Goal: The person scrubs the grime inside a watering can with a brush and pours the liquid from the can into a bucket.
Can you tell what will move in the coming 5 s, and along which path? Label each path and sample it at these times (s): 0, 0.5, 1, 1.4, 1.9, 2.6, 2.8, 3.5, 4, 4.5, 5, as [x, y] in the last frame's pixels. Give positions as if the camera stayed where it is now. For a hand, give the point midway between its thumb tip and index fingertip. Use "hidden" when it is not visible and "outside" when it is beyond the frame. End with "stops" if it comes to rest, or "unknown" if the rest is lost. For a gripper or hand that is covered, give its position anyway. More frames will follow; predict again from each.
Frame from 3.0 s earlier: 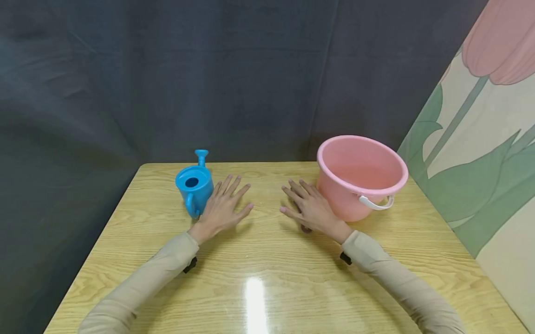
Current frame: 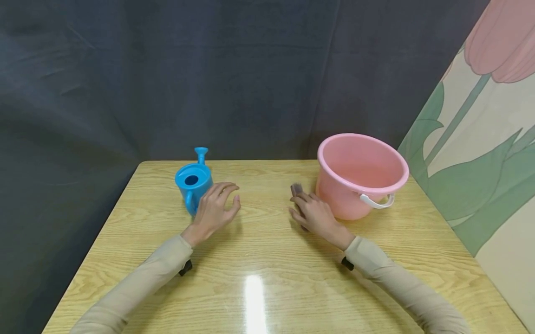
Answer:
purple scrubbing brush: [298, 191] [298, 191] [298, 191] [298, 191] [298, 191] [298, 191] [298, 191] [298, 191] [304, 202] [303, 201] [302, 199]
left hand: [244, 192] [240, 191] [236, 192] [229, 192] [218, 191] [206, 191] [203, 192] [197, 192] stops
right hand: [296, 205] [298, 207] [301, 207] [303, 209] [306, 211] [308, 216] [308, 216] [311, 214] [311, 215] [312, 214] [310, 208]

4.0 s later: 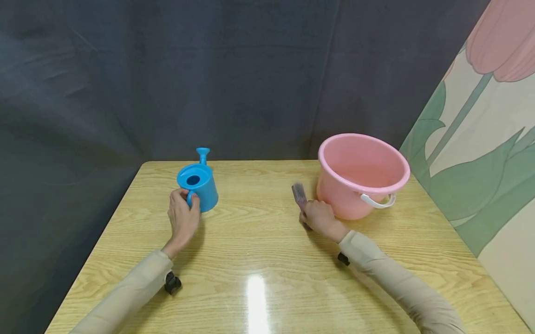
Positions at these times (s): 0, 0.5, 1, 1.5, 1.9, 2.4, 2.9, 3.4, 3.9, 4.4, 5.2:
purple scrubbing brush: [302, 202] [300, 201] [300, 198] [298, 194] [297, 194] stops
right hand: [312, 215] [312, 214] [311, 208] [312, 204] [311, 202] [309, 201] stops

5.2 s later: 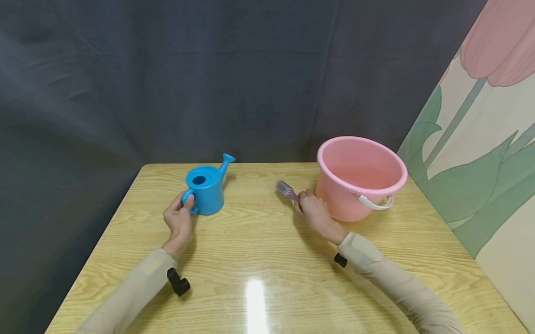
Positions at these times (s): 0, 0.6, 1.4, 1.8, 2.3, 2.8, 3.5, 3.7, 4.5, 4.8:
blue plastic watering can: [206, 188] [216, 188] [231, 188] [235, 188] [242, 187] [250, 188] [256, 188] [257, 189] [261, 189] [261, 189]
purple scrubbing brush: [293, 196] [294, 196] [294, 193] [296, 184] [296, 179] [295, 177] [286, 176] [284, 177] [283, 182] [282, 184]
left hand: [196, 191] [206, 190] [220, 188] [225, 187] [231, 186] [240, 186] [248, 187] [249, 187] [253, 187] [254, 187]
right hand: [305, 204] [306, 204] [305, 201] [309, 193] [308, 188] [307, 185] [301, 184] [298, 185] stops

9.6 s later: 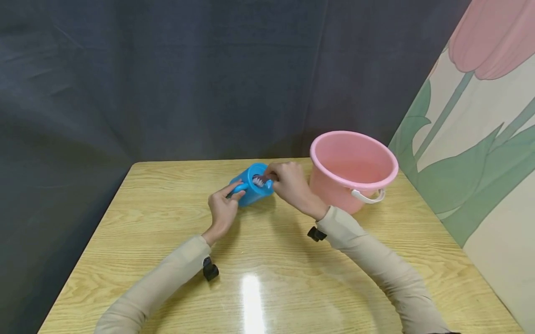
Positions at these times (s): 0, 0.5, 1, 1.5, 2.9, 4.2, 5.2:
right hand: [277, 176] [274, 181] [266, 180] [265, 177] [270, 173] [265, 180] [268, 182]

